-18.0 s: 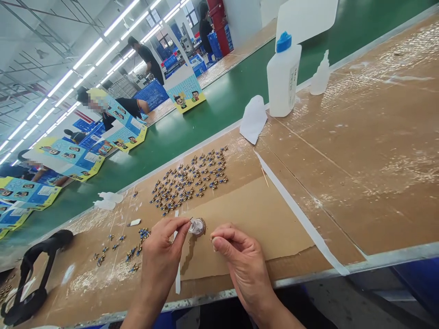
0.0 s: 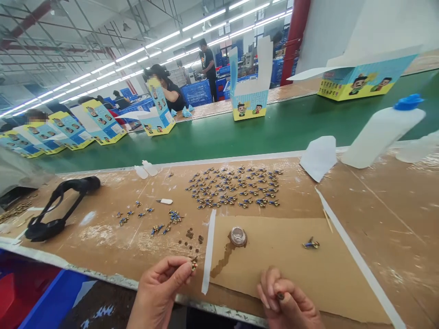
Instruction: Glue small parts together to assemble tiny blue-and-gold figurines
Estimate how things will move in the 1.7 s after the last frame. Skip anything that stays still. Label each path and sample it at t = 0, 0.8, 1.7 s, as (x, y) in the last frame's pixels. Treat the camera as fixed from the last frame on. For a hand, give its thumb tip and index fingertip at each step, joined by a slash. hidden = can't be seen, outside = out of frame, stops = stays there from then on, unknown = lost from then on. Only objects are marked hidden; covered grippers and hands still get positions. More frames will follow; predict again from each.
tiny blue-and-gold figurine: (194, 264) (239, 230) (239, 231)
small brown parts: (280, 295) hidden (280, 284)
left hand: (193, 265)/(190, 263) (237, 231)/(237, 231) (240, 233)/(237, 232)

